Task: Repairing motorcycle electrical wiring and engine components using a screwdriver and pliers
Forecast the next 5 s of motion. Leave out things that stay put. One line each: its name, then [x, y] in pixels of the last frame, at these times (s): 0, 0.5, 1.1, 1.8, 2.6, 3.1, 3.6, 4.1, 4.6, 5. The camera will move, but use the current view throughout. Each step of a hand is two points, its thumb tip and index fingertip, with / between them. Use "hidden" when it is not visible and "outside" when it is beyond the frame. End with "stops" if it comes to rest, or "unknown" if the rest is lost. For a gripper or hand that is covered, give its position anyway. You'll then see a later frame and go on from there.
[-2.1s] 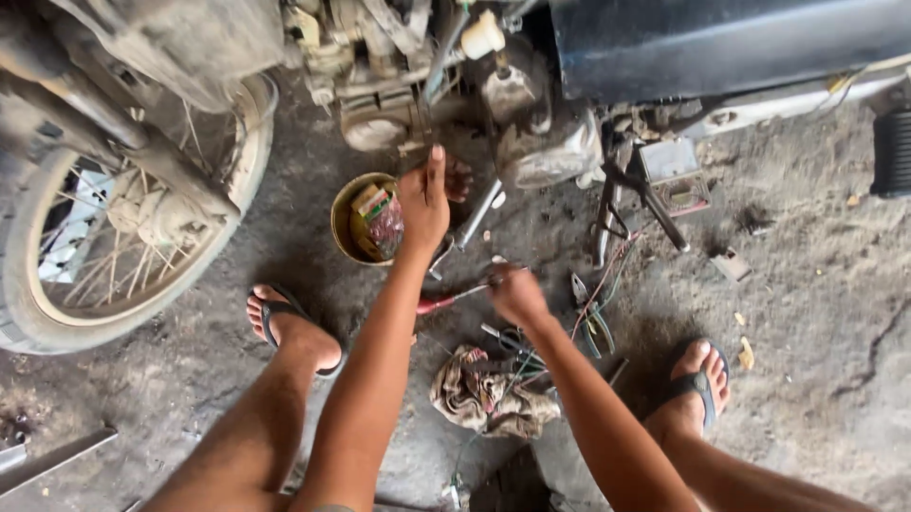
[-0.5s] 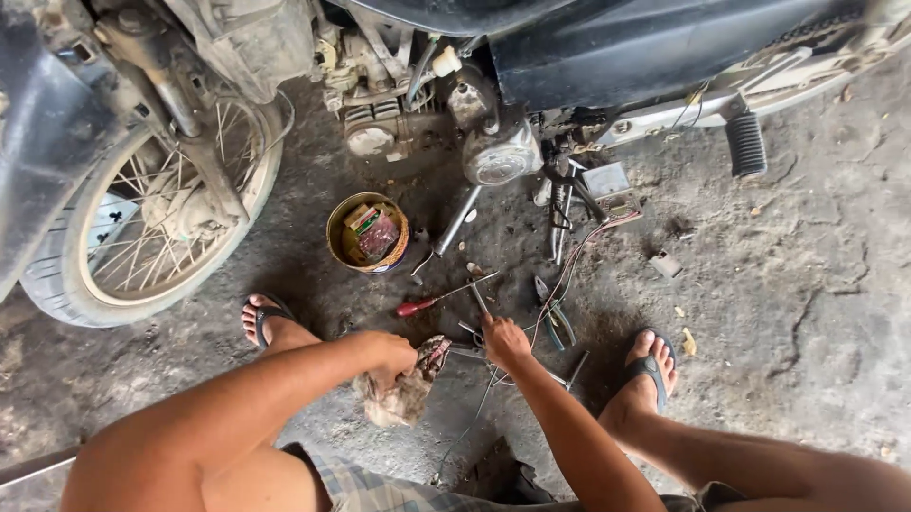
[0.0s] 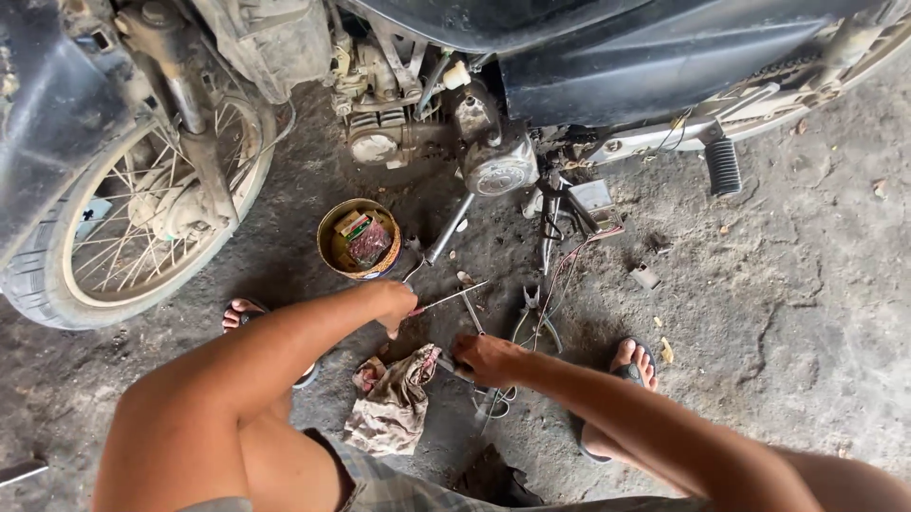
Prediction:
T-handle socket wrench: [491, 375] [464, 315] [466, 230] [466, 229] [467, 229] [468, 232] [476, 234] [483, 237] stops
left hand: [393, 338]/[395, 322] [456, 316]/[463, 301] [488, 281]/[494, 278] [488, 272]/[481, 275] [483, 260]/[491, 263] [479, 255]/[491, 262] [488, 230]/[489, 241] [489, 216]/[490, 228] [486, 208]/[486, 219] [484, 209]/[484, 218]
right hand: [456, 372]/[462, 363] [489, 300]/[483, 306] [451, 190]/[455, 189] [448, 188]/[463, 197] [450, 191]/[461, 193] [451, 202]/[468, 200] [488, 241]/[510, 257] [497, 319]/[500, 278] [498, 327]/[530, 308] [493, 330]/[516, 310]

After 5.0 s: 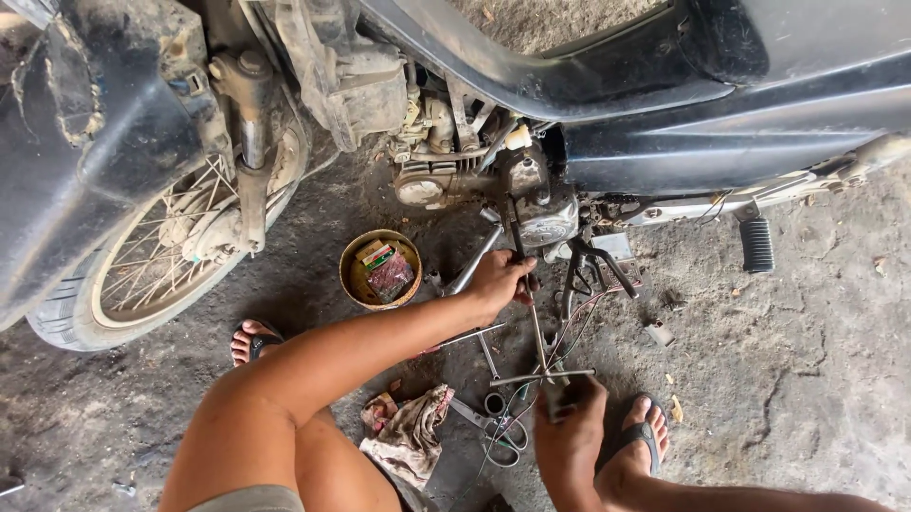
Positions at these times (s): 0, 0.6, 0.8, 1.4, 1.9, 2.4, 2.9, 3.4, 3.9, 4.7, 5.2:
T-handle socket wrench: [530, 290] [524, 281] [522, 287] [530, 288] [519, 306] [524, 317] [532, 321] [536, 324] [538, 321] [532, 320] [527, 321]
left hand: [535, 261]/[532, 269] [532, 252]/[529, 257] [531, 248]/[529, 248] [531, 238]/[530, 238] [523, 277]/[524, 264] [523, 282]/[518, 252] [537, 325]/[542, 321] [544, 318]/[525, 315] [545, 301]/[524, 255] [534, 287]/[513, 248] [531, 286]/[511, 248]
right hand: [540, 389]/[564, 370] [537, 363]/[527, 361] [552, 357]/[517, 354] [581, 382]/[581, 380] [537, 400]/[531, 392] [532, 398]/[531, 391] [560, 384]/[532, 415] [551, 349]/[552, 348] [570, 399]/[549, 403] [563, 396]/[541, 399] [561, 408]/[557, 410]

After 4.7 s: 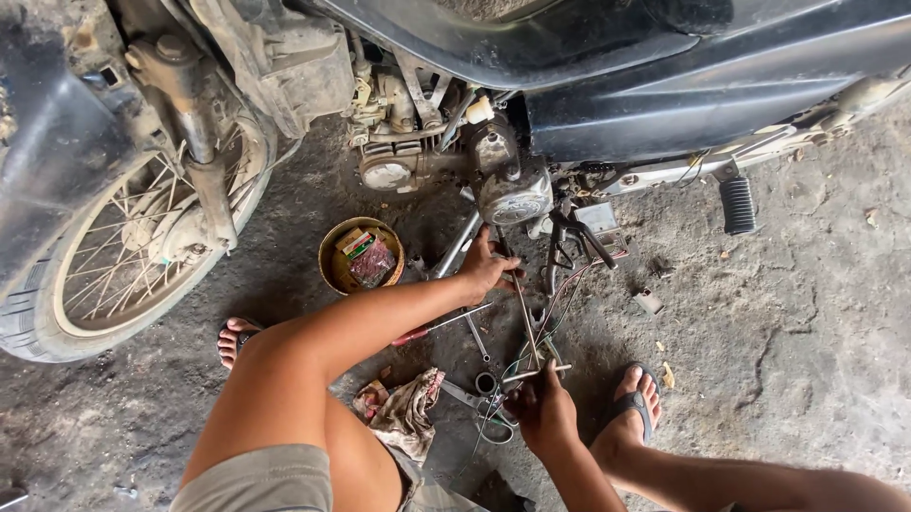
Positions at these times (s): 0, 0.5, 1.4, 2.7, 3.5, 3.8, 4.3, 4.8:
left hand: [517, 259]/[494, 223] [515, 259]/[493, 223] [518, 259]/[498, 225] [517, 268]/[515, 259] stops
right hand: [554, 365]/[533, 371] [553, 377]/[551, 380] [544, 384]/[553, 380] [536, 373]/[522, 372] [546, 359]/[532, 372] [548, 362]/[523, 366] [548, 368]/[530, 377] [509, 379]/[555, 357]

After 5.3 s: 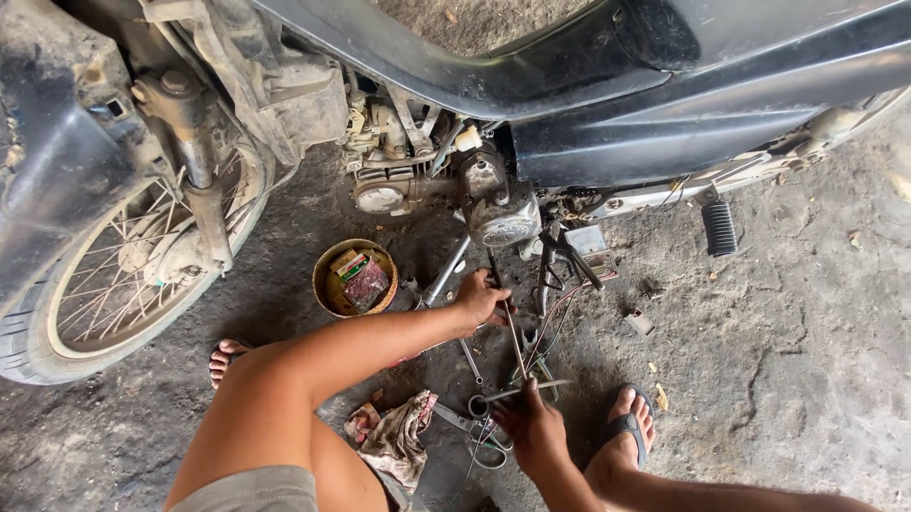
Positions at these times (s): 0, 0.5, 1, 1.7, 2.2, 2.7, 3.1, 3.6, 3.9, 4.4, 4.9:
T-handle socket wrench: [507, 313] [506, 312] [506, 316] [510, 316] [508, 317] [512, 325] [576, 312] [587, 294] [585, 282] [585, 284] [578, 284]
left hand: [509, 289]/[504, 284] [508, 285]/[501, 278] [510, 289]/[485, 245] [506, 285]/[479, 250] [507, 284]/[480, 247] [511, 289]/[500, 265] [574, 280]/[578, 248] [578, 250]/[582, 237] [577, 246]/[578, 236] [599, 331]/[605, 325] [600, 322]/[595, 313]
right hand: [536, 383]/[513, 393] [547, 379]/[522, 394] [517, 404]/[553, 383] [543, 389]/[528, 395] [556, 390]/[536, 392] [545, 397]/[531, 393] [606, 412]/[597, 398] [607, 384]/[612, 368] [614, 383]/[619, 362] [614, 376]/[615, 366] [616, 371]/[585, 360]

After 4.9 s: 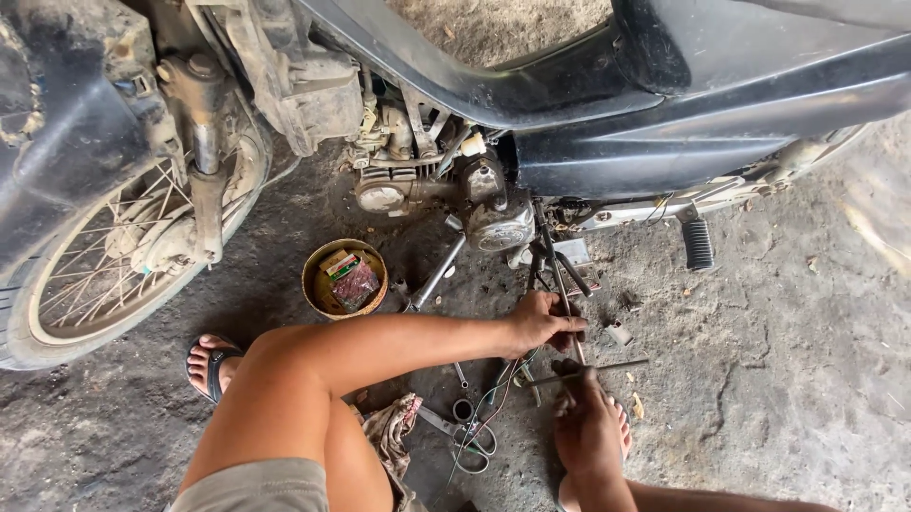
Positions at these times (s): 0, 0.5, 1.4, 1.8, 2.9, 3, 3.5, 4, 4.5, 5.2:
right hand: [597, 374]/[568, 364] [596, 384]/[585, 378] [605, 370]/[573, 370] [600, 373]/[586, 377] [608, 361]/[586, 363] [598, 362]/[577, 370] [585, 390]/[607, 379] [592, 377]/[573, 377] [590, 366]/[563, 369] [576, 388]/[618, 368]

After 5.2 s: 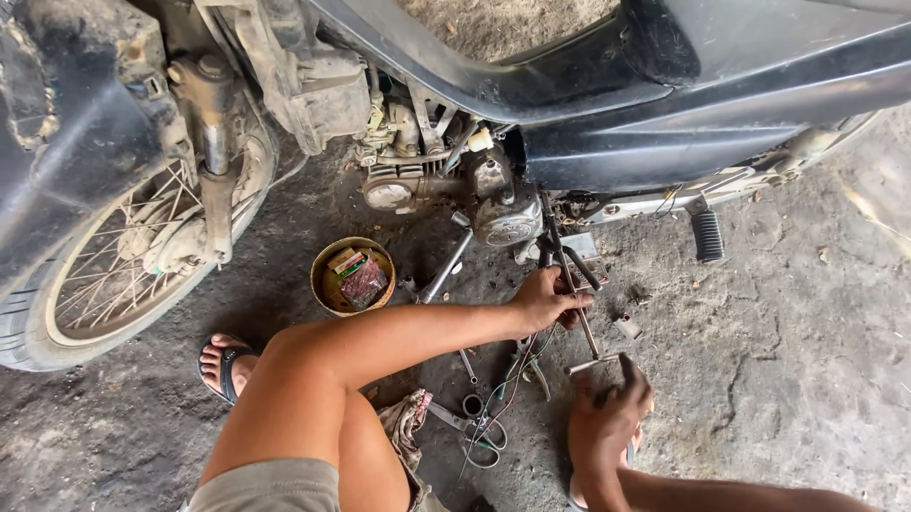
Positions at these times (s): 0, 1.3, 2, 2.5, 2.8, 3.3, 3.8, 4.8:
T-handle socket wrench: [569, 280] [519, 283] [497, 276] [497, 279] [499, 283] [499, 280] [496, 277] [497, 291]
left hand: [589, 303]/[576, 298] [534, 295]/[526, 291] [514, 287]/[505, 286] [510, 285]/[504, 282] [513, 287]/[505, 282] [514, 284]/[507, 277] [511, 275]/[498, 281] [490, 248]/[480, 244]
right hand: [584, 378]/[626, 358] [538, 386]/[548, 355] [515, 371]/[522, 346] [518, 365]/[529, 336] [502, 384]/[542, 354] [504, 378]/[528, 347] [496, 375]/[513, 349] [501, 323]/[488, 327]

